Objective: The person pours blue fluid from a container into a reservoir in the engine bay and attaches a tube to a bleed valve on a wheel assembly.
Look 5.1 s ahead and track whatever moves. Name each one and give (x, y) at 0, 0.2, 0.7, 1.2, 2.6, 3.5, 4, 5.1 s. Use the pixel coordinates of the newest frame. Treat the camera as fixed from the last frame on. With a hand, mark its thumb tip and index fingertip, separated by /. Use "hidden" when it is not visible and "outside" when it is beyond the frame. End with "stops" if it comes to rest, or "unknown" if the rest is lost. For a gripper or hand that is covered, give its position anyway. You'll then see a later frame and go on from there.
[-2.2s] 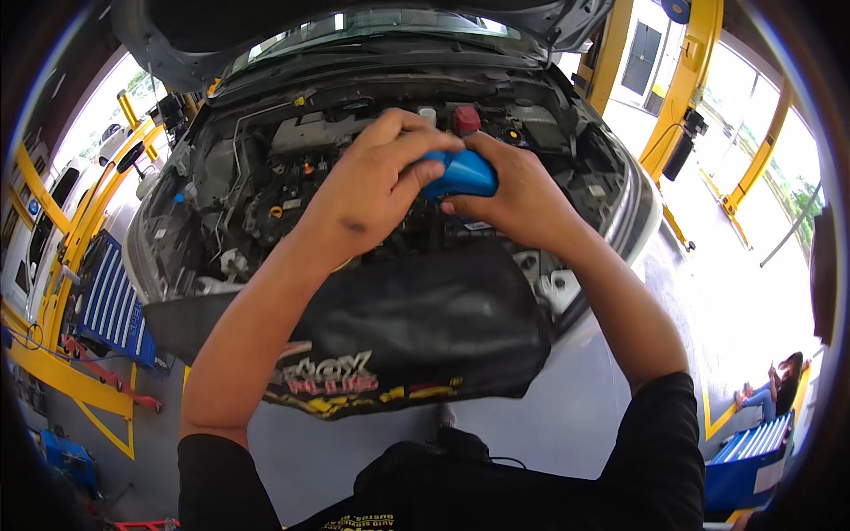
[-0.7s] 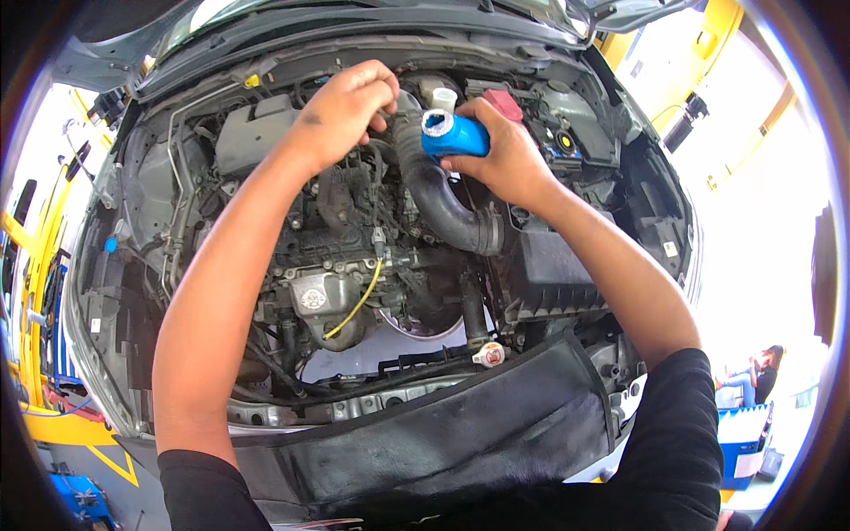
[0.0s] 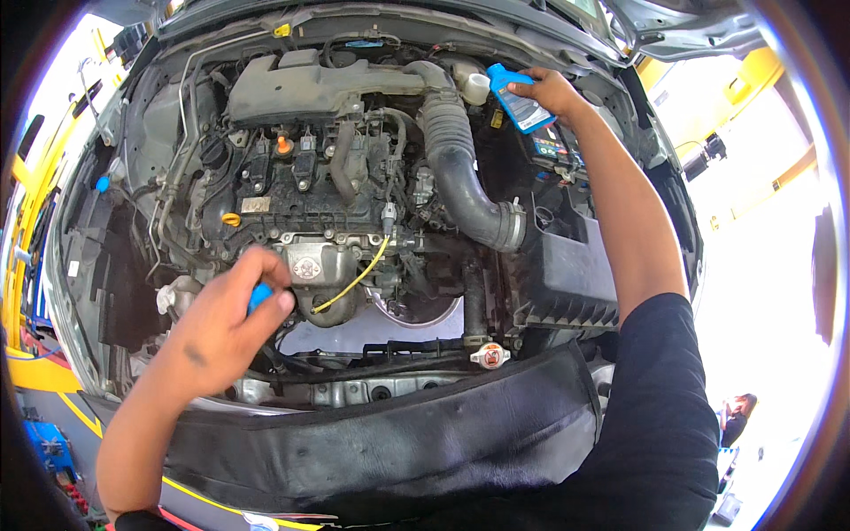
blue bottle cap: (260, 297) (255, 329) (255, 327) (253, 326) (263, 339) (270, 345) stops
left hand: (289, 301)/(277, 284) (273, 336)/(266, 316) (266, 345)/(264, 313) (262, 344)/(260, 316) (281, 360)/(266, 325) (280, 370)/(280, 332) stops
right hand: (508, 88)/(515, 78) (505, 83)/(513, 76) (506, 83)/(516, 78) (505, 84)/(519, 73) (502, 78)/(517, 76) (516, 74)/(528, 68) stops

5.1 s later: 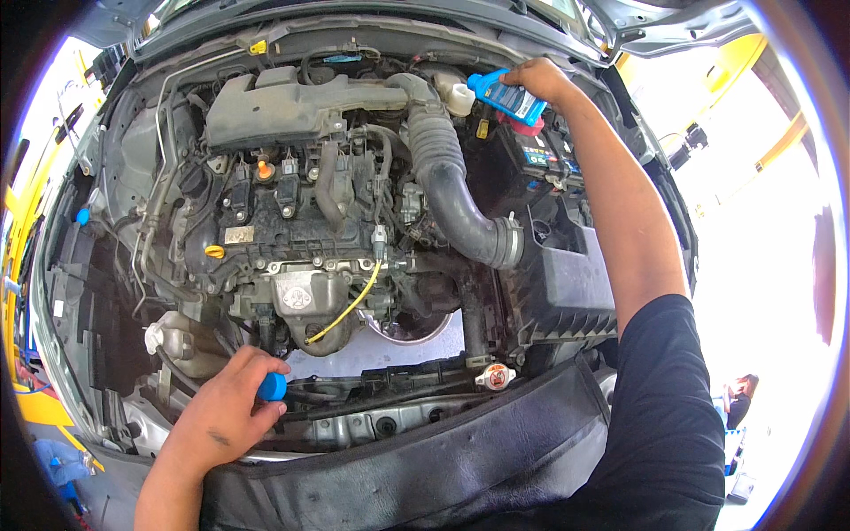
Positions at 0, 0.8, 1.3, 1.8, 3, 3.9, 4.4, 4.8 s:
blue plastic fluid bottle: (509, 98) (511, 93) (511, 92) (511, 92) (508, 87) (501, 82) (495, 97) (487, 91)
blue bottle cap: (272, 386) (274, 389) (273, 389) (275, 388) (278, 395) (277, 395) (279, 375) (359, 143)
left hand: (281, 413)/(281, 374) (278, 415)/(280, 374) (278, 414)/(280, 374) (281, 415)/(280, 375) (286, 419)/(282, 382) (287, 418)/(283, 383) (292, 403)/(285, 363) (363, 168)/(362, 129)
right hand: (500, 79)/(511, 80) (499, 73)/(513, 76) (502, 73)/(515, 76) (498, 73)/(514, 75) (492, 69)/(516, 70) (482, 63)/(508, 62) (479, 78)/(501, 77) (484, 79)/(502, 87)

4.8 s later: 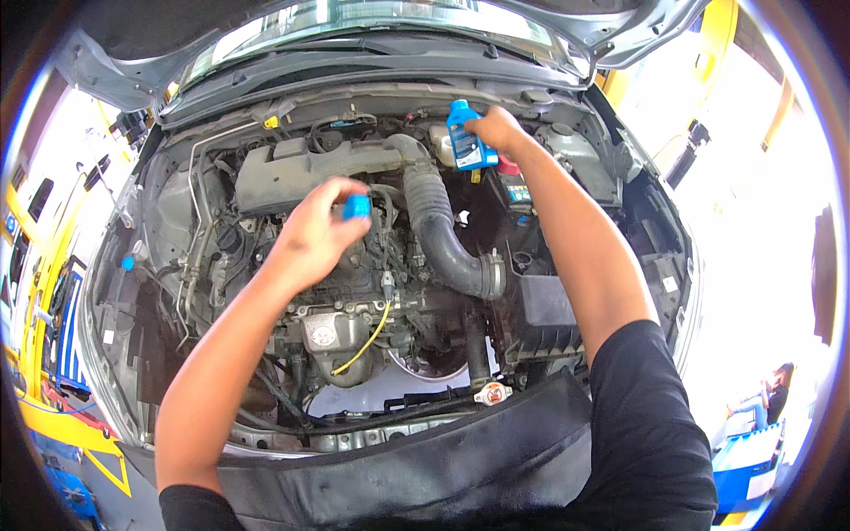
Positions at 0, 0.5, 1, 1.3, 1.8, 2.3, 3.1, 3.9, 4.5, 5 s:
blue plastic fluid bottle: (470, 138) (462, 110) (445, 335) (439, 338) (460, 335) (462, 326) (580, 472) hidden hidden hidden
blue bottle cap: (356, 207) (411, 72) (403, 328) (389, 347) (406, 327) (424, 304) (605, 499) hidden hidden hidden
left hand: (361, 227)/(357, 194) (423, 83)/(412, 68) (419, 332)/(391, 330) (383, 304)/(386, 335) (416, 366)/(423, 351) (412, 355)/(414, 314) outside/(615, 398) unknown
right hand: (465, 128)/(484, 131) (474, 136)/(481, 93) (473, 369)/(451, 314) (464, 370)/(438, 331) (460, 367)/(452, 310) (465, 361)/(459, 301) (586, 503)/(618, 444) unknown

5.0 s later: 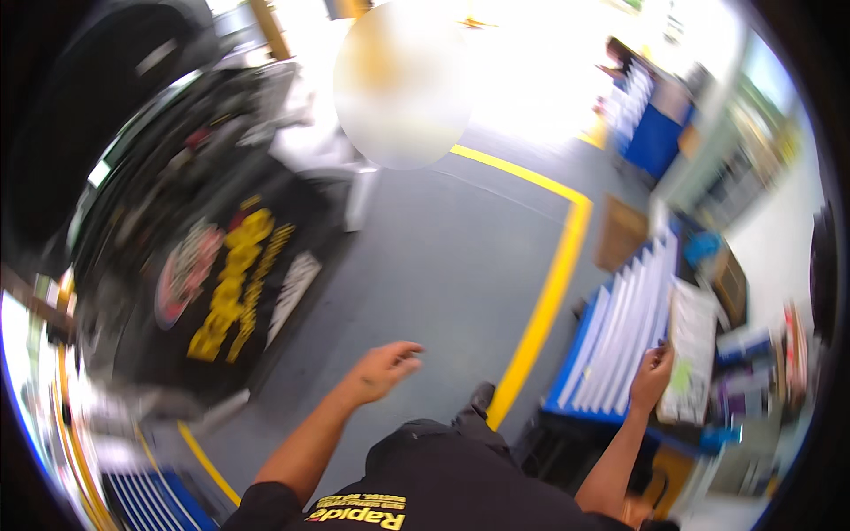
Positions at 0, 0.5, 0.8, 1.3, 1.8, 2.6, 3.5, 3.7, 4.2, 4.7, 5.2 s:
left hand: (416, 363)/(417, 350) (238, 498)/(239, 489) (227, 488)/(229, 482) (195, 469)/(199, 466) (146, 401)/(147, 397) (146, 360)/(142, 352) stops
right hand: (653, 349)/(662, 341) (208, 410)/(205, 398) (124, 360)/(125, 348) (166, 473)/(171, 473) (214, 426)/(217, 426) (191, 357)/(193, 352) (173, 345)/(174, 340) (171, 345)/(171, 339) (171, 348)/(172, 342) (169, 349)/(169, 343) (166, 352)/(168, 345)

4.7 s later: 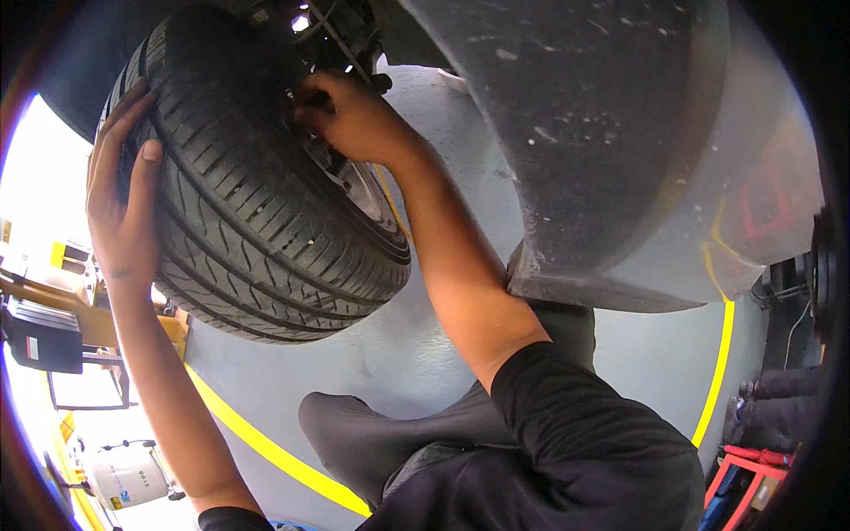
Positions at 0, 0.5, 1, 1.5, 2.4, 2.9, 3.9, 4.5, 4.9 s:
translucent yellowish bleed tube: (389, 194) hidden hidden hidden (392, 268) (385, 223) stops
left hand: (154, 141)/(145, 105) (159, 142)/(152, 105) (156, 144)/(149, 106) (158, 137)/(154, 97) (159, 137)/(153, 90) (153, 138)/(148, 98) (154, 129)/(145, 82) unknown
right hand: (298, 105)/(298, 88) (285, 110)/(295, 94) (278, 89)/(290, 98) (287, 88)/(295, 85) (326, 114)/(314, 125) (358, 179)/(356, 173) (318, 89)/(317, 69) (356, 56)/(350, 47) (358, 49)/(357, 42)

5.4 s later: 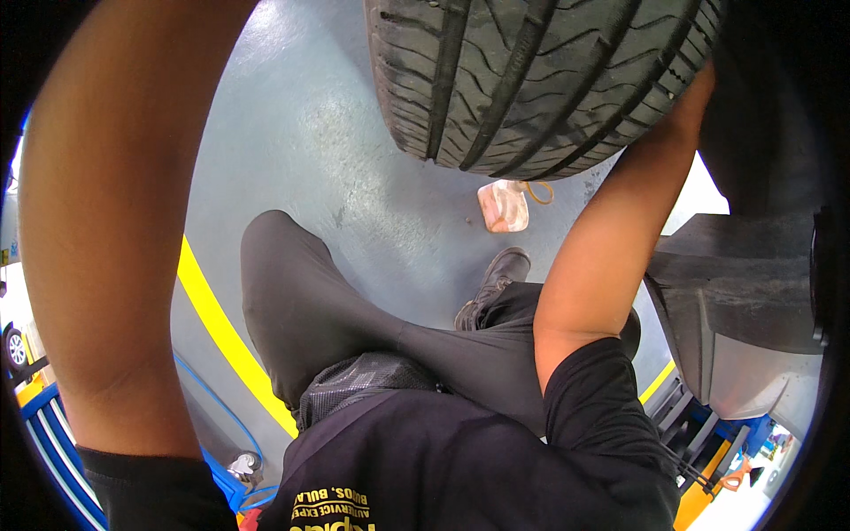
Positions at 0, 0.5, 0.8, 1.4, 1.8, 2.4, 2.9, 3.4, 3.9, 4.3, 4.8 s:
translucent yellowish bleed tube: (541, 196) (541, 196) (541, 196) (541, 196) (541, 196) (541, 196) (541, 196) (614, 115) (607, 109) (599, 114) (617, 117)
right hand: (682, 36)/(665, 24) (661, 11)/(631, 2) (648, 18)/outside (636, 9)/outside (648, 9)/outside (562, 66)/(547, 67) (561, 65)/(557, 59) (617, 7)/outside outside (605, 3)/outside (641, 7)/outside

